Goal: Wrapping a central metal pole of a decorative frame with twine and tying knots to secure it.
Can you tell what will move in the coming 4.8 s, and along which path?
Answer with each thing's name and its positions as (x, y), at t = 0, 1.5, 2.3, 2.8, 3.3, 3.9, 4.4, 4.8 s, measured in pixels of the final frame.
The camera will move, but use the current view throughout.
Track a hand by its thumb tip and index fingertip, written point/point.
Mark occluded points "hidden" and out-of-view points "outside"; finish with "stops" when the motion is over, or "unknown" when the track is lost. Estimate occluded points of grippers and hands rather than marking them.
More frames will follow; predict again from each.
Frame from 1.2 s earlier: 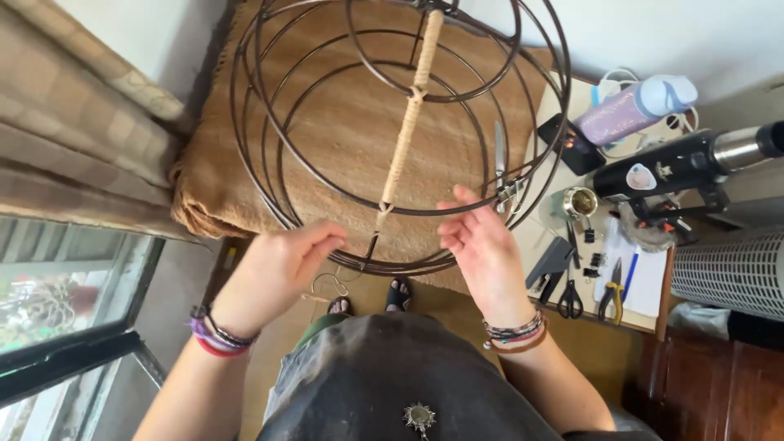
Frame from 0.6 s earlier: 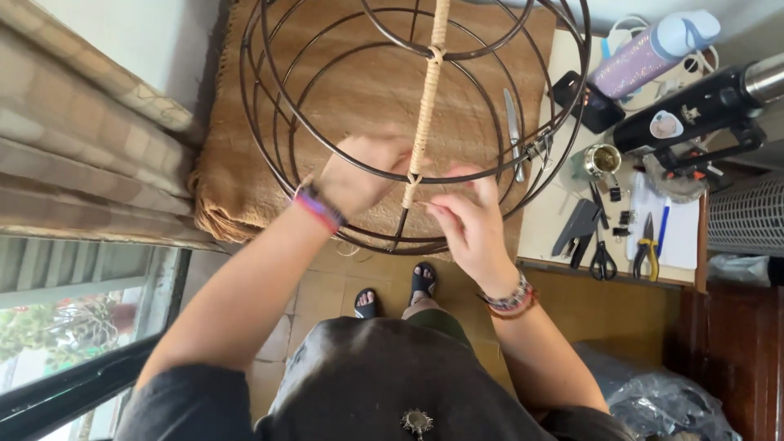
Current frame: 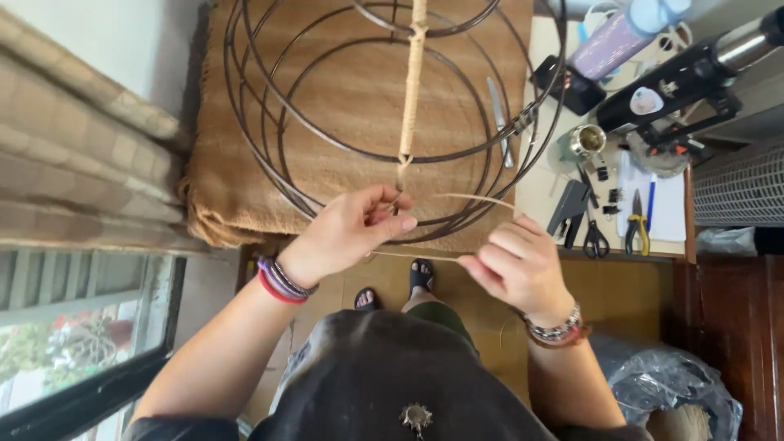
beige twine strand: (456, 257) (395, 250) (383, 269) (393, 247) (442, 213) (439, 258) (433, 287) (423, 286)
black binder clip: (521, 123) (521, 123) (521, 123) (521, 123) (521, 123) (514, 129) (511, 126) (473, 173)
left hand: (412, 228)/(409, 212) (371, 195)/(372, 191) (384, 200)/(388, 197) (418, 165)/(411, 165) (410, 211)/(409, 211) (392, 196)/(388, 201) (382, 195)/(377, 203) (380, 194)/(376, 203)
right hand: (463, 258)/(490, 271) (415, 215)/(412, 211) (416, 210)/(415, 202) (425, 185)/(422, 187) (417, 277)/(418, 268) (547, 136)/(513, 136) (535, 139)/(504, 117) (480, 181)/(468, 176)

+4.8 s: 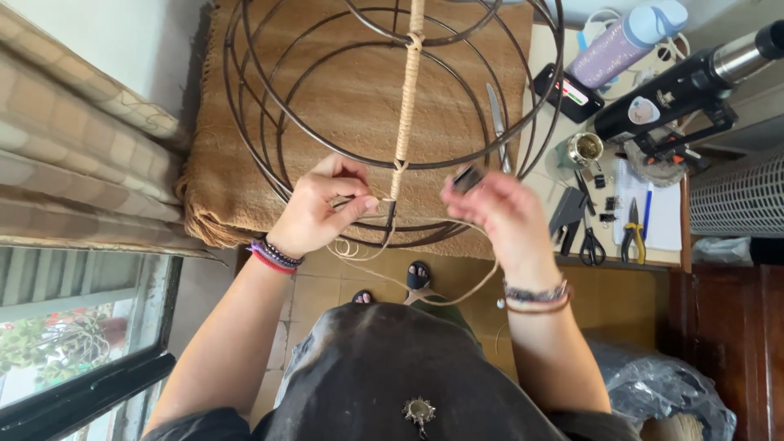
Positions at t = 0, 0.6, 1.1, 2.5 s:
beige twine strand: (416, 292) (395, 284) (393, 282) (417, 319)
black binder clip: (467, 180) (395, 198) (392, 197) (389, 240)
left hand: (375, 199)/(370, 208) (373, 200)/(370, 208) (374, 198)/(366, 204) (137, 303)/(235, 160)
right hand: (475, 188)/(463, 183) (405, 201)/(398, 188) (407, 217)/(409, 179) (720, 308)/(647, 173)

